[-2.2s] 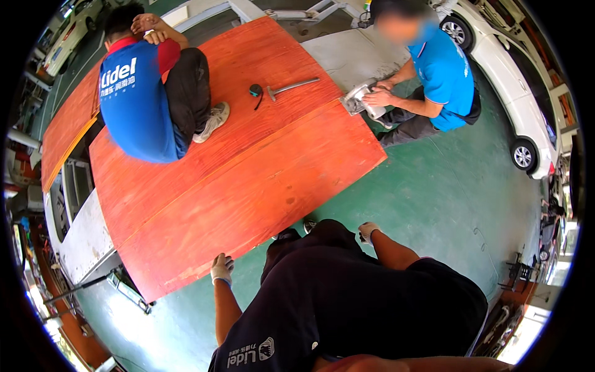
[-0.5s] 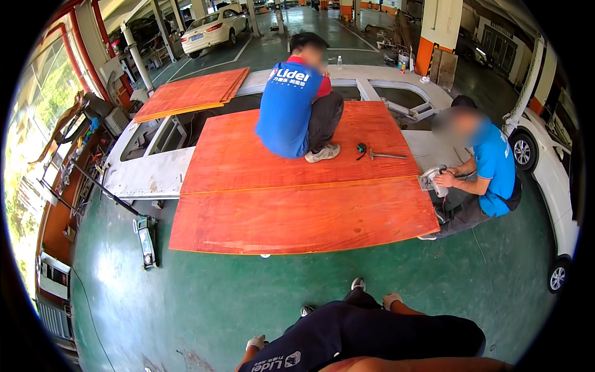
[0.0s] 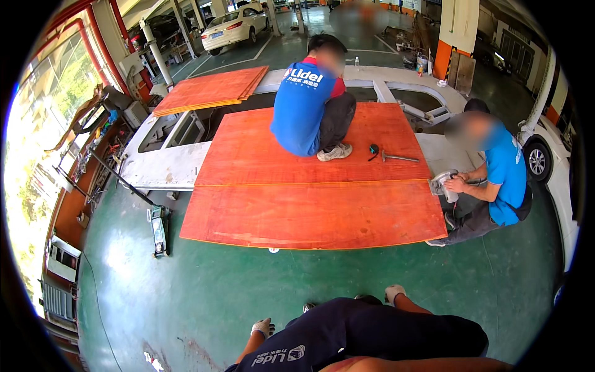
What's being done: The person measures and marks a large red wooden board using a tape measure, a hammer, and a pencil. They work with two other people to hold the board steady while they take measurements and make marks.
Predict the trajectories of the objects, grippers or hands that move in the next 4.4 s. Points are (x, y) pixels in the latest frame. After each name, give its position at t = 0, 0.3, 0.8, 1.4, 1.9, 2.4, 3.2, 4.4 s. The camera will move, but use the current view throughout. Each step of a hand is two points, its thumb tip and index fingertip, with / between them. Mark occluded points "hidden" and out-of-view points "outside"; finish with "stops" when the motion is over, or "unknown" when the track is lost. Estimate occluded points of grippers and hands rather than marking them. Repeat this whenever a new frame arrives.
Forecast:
left hand: (271, 317)/(271, 319) (279, 330)/(274, 327) (278, 320)/(274, 321) (280, 327)/(276, 323) (284, 327)/(280, 324) (284, 329)/(281, 324) (280, 331)/(275, 327) (283, 329)/(285, 331)
right hand: (387, 290)/(385, 293) (394, 289)/(393, 294) (394, 310)/(393, 312) (394, 293)/(393, 293) (394, 293)/(394, 292) (392, 298)/(390, 300) (389, 304)/(388, 304) (395, 293)/(397, 292)

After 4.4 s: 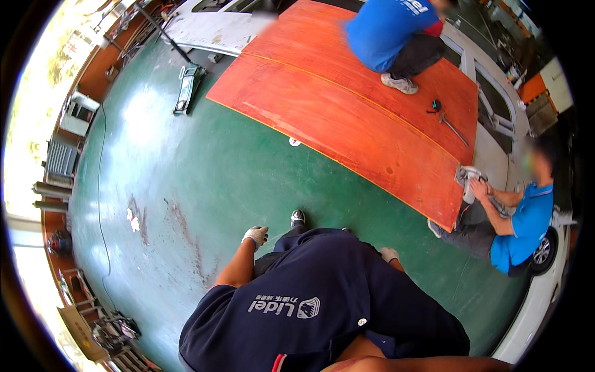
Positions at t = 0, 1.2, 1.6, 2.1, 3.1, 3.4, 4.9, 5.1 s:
left hand: (267, 226)/(267, 229) (248, 198)/(248, 199) (240, 207)/(240, 206) (236, 220)/(235, 214) (226, 168)/(226, 169) (224, 153)/(224, 155) (219, 192)/(221, 186) (221, 178)/(222, 177)
right hand: (381, 249)/(383, 249) (356, 255)/(353, 256) (350, 231)/(347, 234) (357, 226)/(355, 226) (326, 206)/(325, 207) (320, 218)/(320, 220) (327, 235)/(324, 235) (320, 238)/(319, 238)

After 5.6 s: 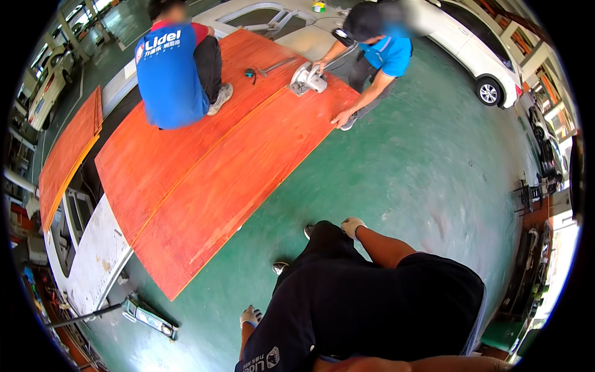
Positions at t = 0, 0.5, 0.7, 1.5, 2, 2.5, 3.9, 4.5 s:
left hand: (252, 304)/(251, 303) (245, 293)/(246, 295) (262, 299)/(263, 302) (274, 286)/(273, 288) (250, 270)/(252, 272) (239, 271)/(241, 273) (252, 283)/(256, 284) (241, 291)/(243, 292)
right hand: (343, 224)/(343, 225) (327, 118)/(325, 114) (319, 83)/(319, 77) (276, 164)/(283, 168) (344, 177)/(346, 180) (324, 179)/(326, 180) (311, 186)/(313, 188) (305, 201)/(306, 202)

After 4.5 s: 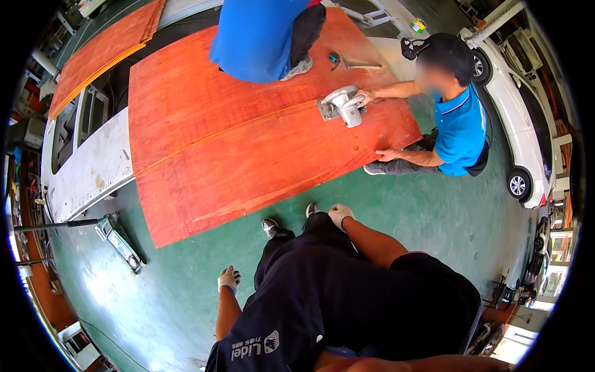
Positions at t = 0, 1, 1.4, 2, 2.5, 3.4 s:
left hand: (231, 265)/(232, 267) (241, 300)/(242, 300) (215, 288)/(217, 290) (161, 244)/(160, 251) (164, 239)/(162, 245) (167, 242)/(163, 249)
right hand: (331, 210)/(331, 211) (334, 224)/(334, 223) (330, 216)/(331, 216) (288, 215)/(289, 215) (295, 199)/(293, 201) (298, 200)/(296, 201)

